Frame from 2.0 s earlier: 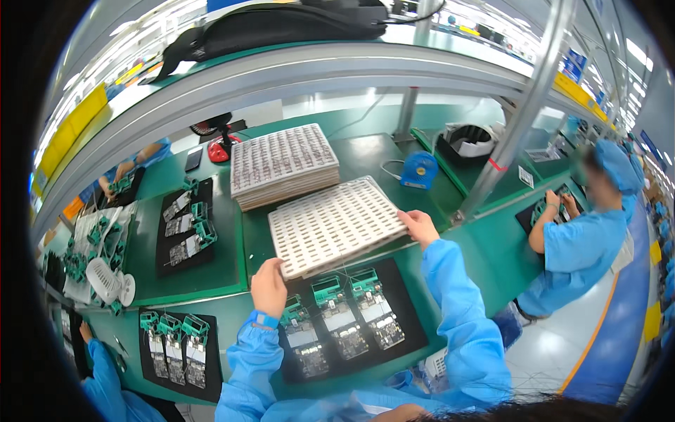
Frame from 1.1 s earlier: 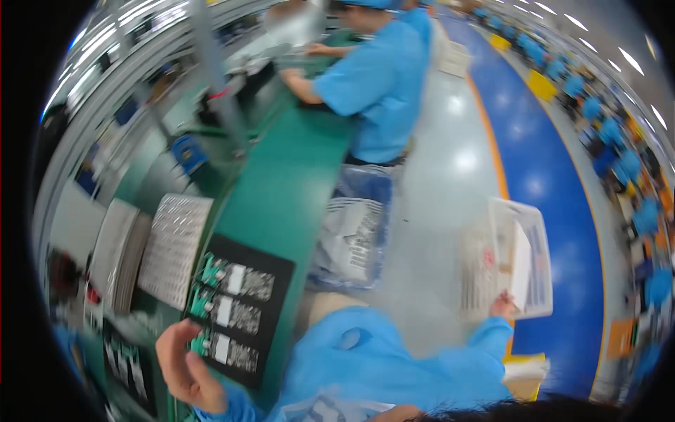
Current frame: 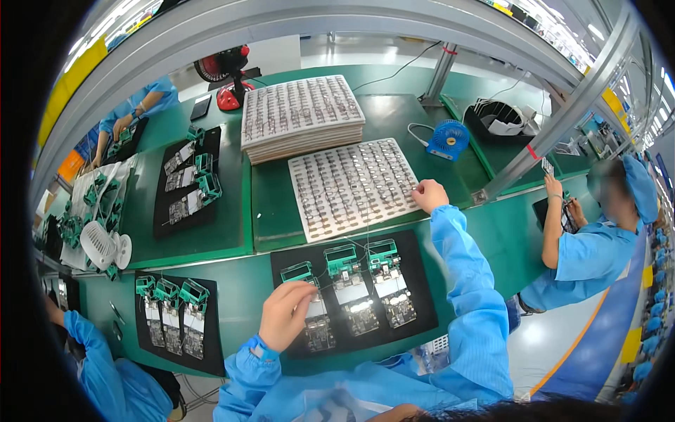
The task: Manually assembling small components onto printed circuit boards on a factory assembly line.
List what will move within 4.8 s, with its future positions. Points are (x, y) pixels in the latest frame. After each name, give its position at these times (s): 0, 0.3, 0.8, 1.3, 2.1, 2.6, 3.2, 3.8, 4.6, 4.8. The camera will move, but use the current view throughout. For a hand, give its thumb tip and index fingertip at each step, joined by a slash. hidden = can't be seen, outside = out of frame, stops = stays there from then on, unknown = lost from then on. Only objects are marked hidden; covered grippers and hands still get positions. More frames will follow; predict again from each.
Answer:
left hand: (308, 298)/(313, 289) (337, 290)/(341, 282) (311, 247)/(316, 238) (348, 284)/(350, 251) (331, 272)/(332, 267) (328, 280)/(336, 267) (318, 307)/(324, 300) (286, 293)/(285, 287) (278, 307)/(288, 290) (273, 302)/(284, 288)
right hand: (412, 192)/(417, 192) (413, 191)/(415, 192) (409, 187)/(412, 189) (378, 276)/(375, 276) (345, 282)/(347, 281) (346, 283)/(349, 284) (333, 312)/(325, 312) (301, 301)/(301, 296) (376, 261)/(378, 267) (391, 253)/(394, 258)

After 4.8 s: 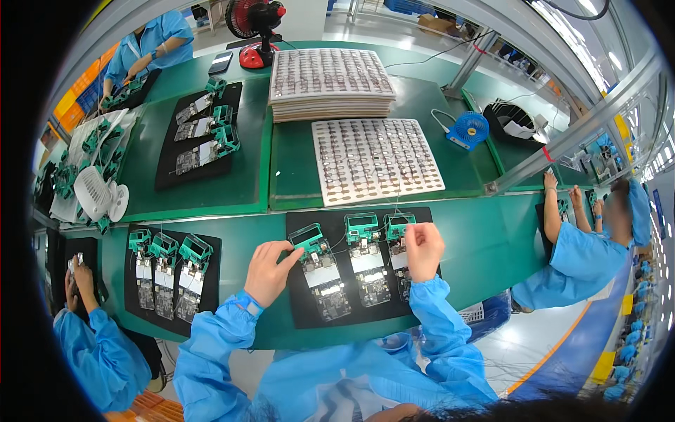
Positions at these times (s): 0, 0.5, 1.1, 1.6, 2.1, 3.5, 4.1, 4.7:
white tray of small components: (377, 159) (377, 159) (377, 159) (377, 159) (377, 159) (377, 159) (369, 162) (336, 163)
black mat with three circuit boards: (366, 267) (366, 267) (366, 267) (366, 267) (366, 267) (460, 254) (574, 208) (574, 208)
black mat with three circuit boards: (172, 277) (172, 277) (172, 277) (172, 277) (172, 277) (331, 274) (398, 267) (399, 266)
left hand: (284, 266)/(299, 250) (290, 259)/(296, 250) (295, 247)/(295, 244) (298, 261)/(298, 259) (327, 270)/(328, 266) (251, 288)/(244, 274) (317, 292)/(309, 270) (281, 221)/(282, 206)
right hand: (408, 228)/(411, 233) (347, 233)/(356, 239) (358, 232)/(363, 232) (363, 228)/(368, 229) (343, 279)/(345, 275) (492, 243)/(495, 239) (419, 161)/(419, 160) (394, 166)/(394, 164)

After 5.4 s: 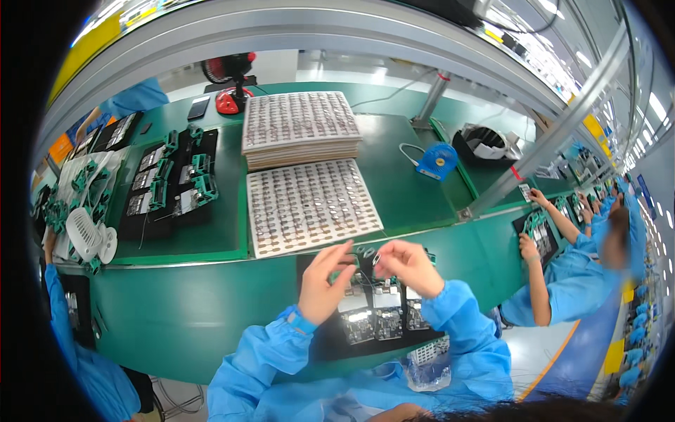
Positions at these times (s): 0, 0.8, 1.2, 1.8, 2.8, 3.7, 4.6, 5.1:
left hand: (350, 267)/(353, 245) (409, 268)/(410, 266) (395, 278)/(411, 265) (379, 285)/(381, 278) (363, 288)/(381, 269) (334, 283)/(337, 277) (321, 289)/(338, 276) (327, 283)/(334, 277)
right hand: (381, 259)/(376, 257) (415, 284)/(416, 281) (422, 285)/(421, 279) (391, 292)/(388, 289) (383, 299)/(379, 299) (346, 290)/(346, 285) (413, 261)/(416, 266) (386, 274)/(391, 277)

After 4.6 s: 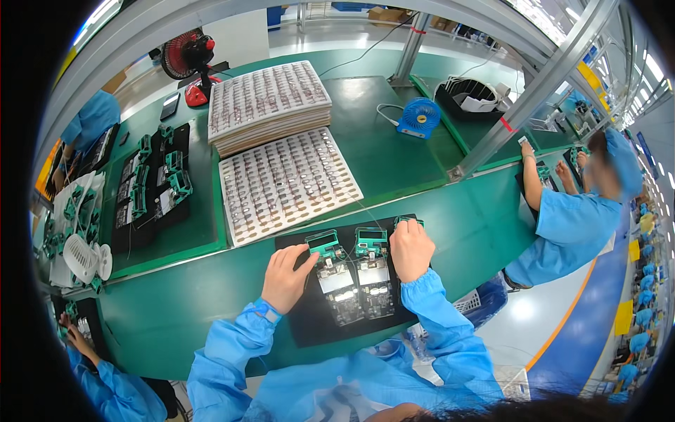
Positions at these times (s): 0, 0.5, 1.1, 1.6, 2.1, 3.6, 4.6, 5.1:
black mat with three circuit boards: (359, 281) (359, 281) (359, 281) (359, 281) (359, 281) (359, 281) (423, 254) (458, 234)
left hand: (302, 270)/(316, 255) (306, 263)/(312, 257) (308, 255)/(309, 251) (316, 262)/(316, 261) (327, 264)/(327, 262) (441, 331)/(447, 326) (361, 273)/(363, 258) (244, 240)/(247, 230)
right hand: (398, 230)/(401, 235) (368, 247)/(374, 249) (373, 237)/(378, 239) (361, 246)/(365, 246) (359, 240)/(363, 242) (448, 319)/(456, 306) (478, 265)/(483, 259) (410, 265)/(409, 254)

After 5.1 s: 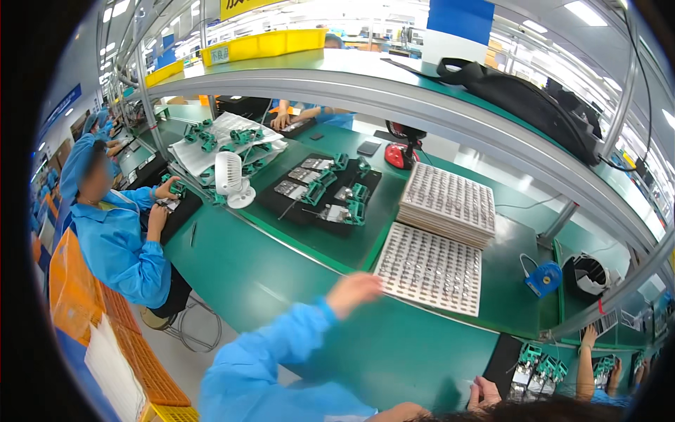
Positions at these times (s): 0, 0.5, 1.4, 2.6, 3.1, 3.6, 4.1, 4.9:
black mat with three circuit boards: (302, 187) (297, 188) (313, 250) (398, 350) stops
left hand: (374, 287)/(379, 282) (270, 204)/(272, 208) (236, 227)/(264, 225) (366, 331)/(381, 306) (400, 342)/(415, 317) (429, 328)/(429, 318) (443, 325)/(455, 323) (432, 335)/(437, 332)
right hand: (473, 383)/(477, 375) (351, 328)/(348, 317) (348, 288)/(346, 284) (453, 299)/(459, 303) (474, 300)/(470, 303) (466, 366)/(463, 367) (439, 367)/(436, 370) (430, 352)/(425, 354)

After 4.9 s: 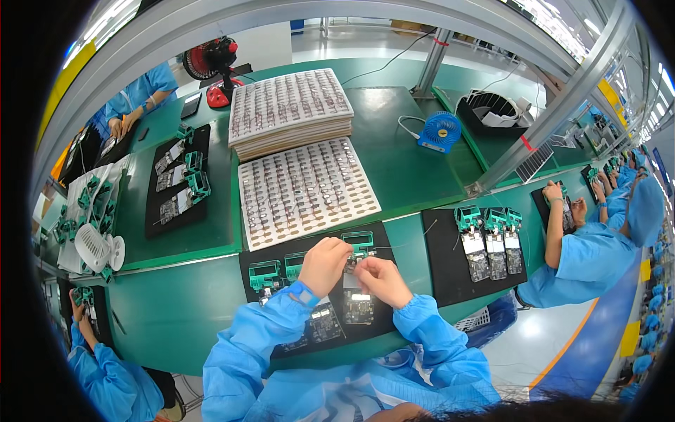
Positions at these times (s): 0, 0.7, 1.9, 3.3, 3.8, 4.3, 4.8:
left hand: (346, 256)/(349, 250) (348, 256)/(347, 251) (292, 274)/(292, 271) (255, 285)/(256, 276) (259, 287)/(259, 280) (256, 295)/(260, 278) (252, 293)/(257, 281)
right hand: (358, 272)/(355, 275) (359, 269)/(358, 273) (302, 289)/(306, 287) (270, 294)/(272, 290) (273, 297)/(277, 294) (350, 251)/(356, 252) (371, 241)/(375, 245)

